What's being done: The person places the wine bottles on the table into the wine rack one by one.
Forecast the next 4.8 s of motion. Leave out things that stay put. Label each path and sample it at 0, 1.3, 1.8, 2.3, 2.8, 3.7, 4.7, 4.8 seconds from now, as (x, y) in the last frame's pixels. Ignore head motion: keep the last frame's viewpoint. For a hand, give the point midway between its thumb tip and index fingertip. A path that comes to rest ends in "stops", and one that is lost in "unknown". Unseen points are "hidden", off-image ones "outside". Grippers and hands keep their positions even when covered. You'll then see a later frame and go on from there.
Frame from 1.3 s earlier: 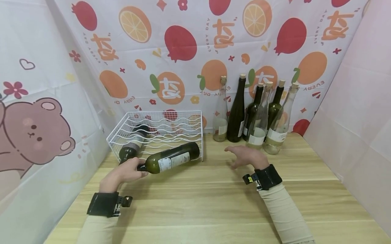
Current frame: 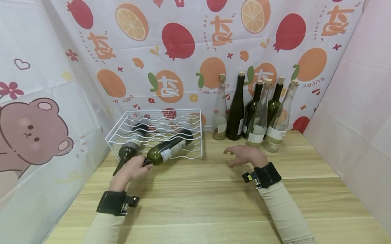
dark green wine bottle with white label: (167, 150) (152, 144) stops

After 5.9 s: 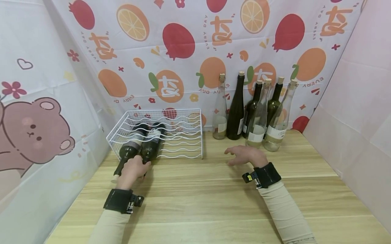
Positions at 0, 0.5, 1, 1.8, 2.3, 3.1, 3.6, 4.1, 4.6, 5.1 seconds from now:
left hand: (134, 167) (133, 166) (134, 165) (134, 167) (134, 165) (141, 159) (165, 169) stops
right hand: (216, 159) (216, 160) (216, 160) (216, 160) (217, 158) (241, 138) (248, 139) (248, 138) (244, 135) (241, 133)

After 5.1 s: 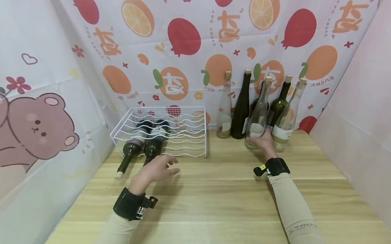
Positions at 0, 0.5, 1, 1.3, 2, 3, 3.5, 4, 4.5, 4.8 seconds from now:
clear glass bottle with white label: (258, 119) (257, 121) (256, 123) (254, 122) (221, 144) (211, 156) (209, 157) (207, 159) (198, 160) (194, 157)
left hand: (168, 168) (168, 168) (167, 168) (168, 168) (168, 161) (174, 168) (177, 172) (171, 175) (160, 173) (156, 169)
right hand: (246, 133) (246, 136) (241, 136) (241, 135) (227, 146) (211, 153) (208, 155) (207, 156) (212, 155) (217, 152)

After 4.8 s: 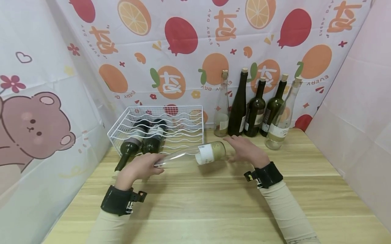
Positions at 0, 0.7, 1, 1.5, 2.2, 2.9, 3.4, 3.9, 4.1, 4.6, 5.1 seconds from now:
clear glass bottle with white label: (192, 155) (182, 157) (178, 157) (173, 156) (173, 146) (176, 142) stops
left hand: (154, 168) (137, 172) (134, 173) (132, 174) (142, 165) (153, 164) (152, 162) (152, 160) (154, 160) (158, 161) (159, 163)
right hand: (215, 150) (214, 156) stops

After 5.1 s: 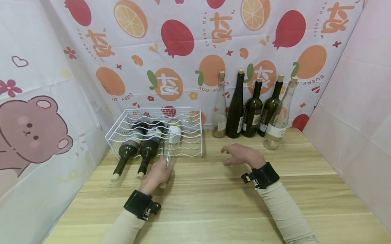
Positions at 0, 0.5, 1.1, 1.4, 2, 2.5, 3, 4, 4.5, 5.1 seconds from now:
left hand: (158, 165) (158, 164) (155, 170) (157, 171) (158, 173) (156, 164) (158, 167) (152, 168) (157, 173) (157, 167)

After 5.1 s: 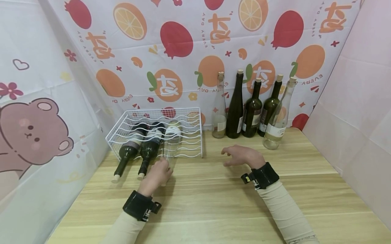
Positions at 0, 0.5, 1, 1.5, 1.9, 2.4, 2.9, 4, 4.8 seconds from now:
left hand: (157, 167) (158, 172) (157, 172) (157, 170) (156, 171) (162, 170) (178, 174) (190, 188) (189, 188)
right hand: (212, 160) (212, 160) (212, 161) (213, 160) (217, 157) (234, 147) (253, 142) (269, 138) (263, 136)

